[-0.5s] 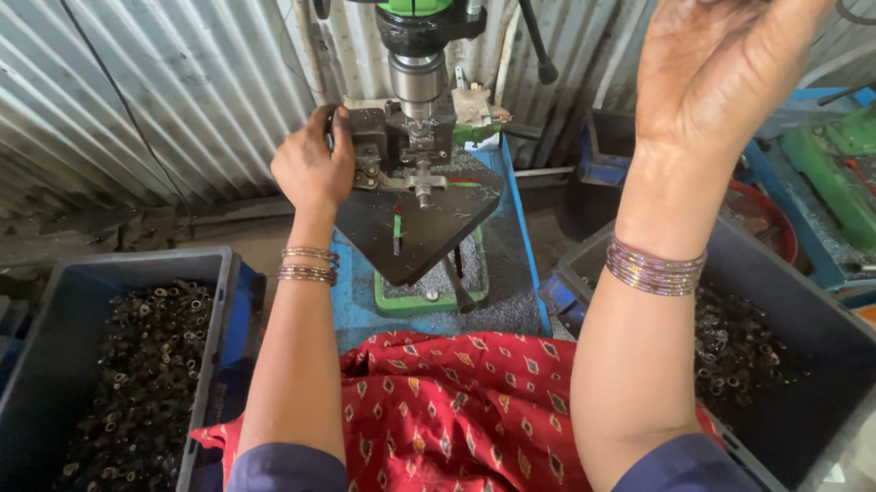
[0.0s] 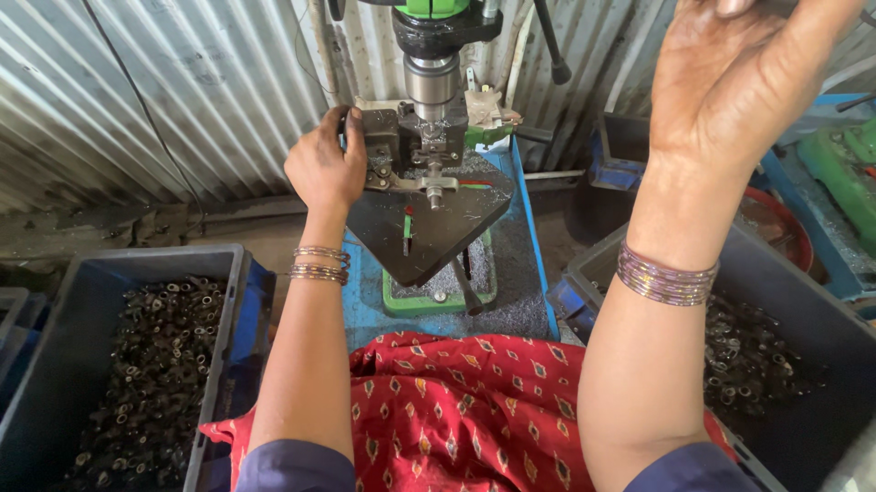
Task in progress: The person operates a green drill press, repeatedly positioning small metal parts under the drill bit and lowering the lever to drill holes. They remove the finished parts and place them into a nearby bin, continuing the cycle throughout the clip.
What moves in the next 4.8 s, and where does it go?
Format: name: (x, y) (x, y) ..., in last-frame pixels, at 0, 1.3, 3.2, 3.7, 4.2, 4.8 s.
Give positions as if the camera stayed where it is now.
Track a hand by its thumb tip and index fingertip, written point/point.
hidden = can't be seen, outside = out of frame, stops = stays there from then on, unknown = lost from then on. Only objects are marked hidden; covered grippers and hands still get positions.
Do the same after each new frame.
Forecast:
drill press feed lever with black knobs: (550, 38) outside outside (561, 62) outside outside
metal toggle clamp: (407, 183) (407, 181) (407, 178) (373, 208) (371, 196) (371, 196)
left hand: (354, 112)/(346, 111) (354, 110)/(346, 108) (355, 125)/(332, 99) (352, 216)/(344, 194) (304, 201)/(317, 194) (317, 201)/(326, 201)
right hand: outside outside outside outside (531, 149)/(514, 161) (459, 139)/(459, 166)

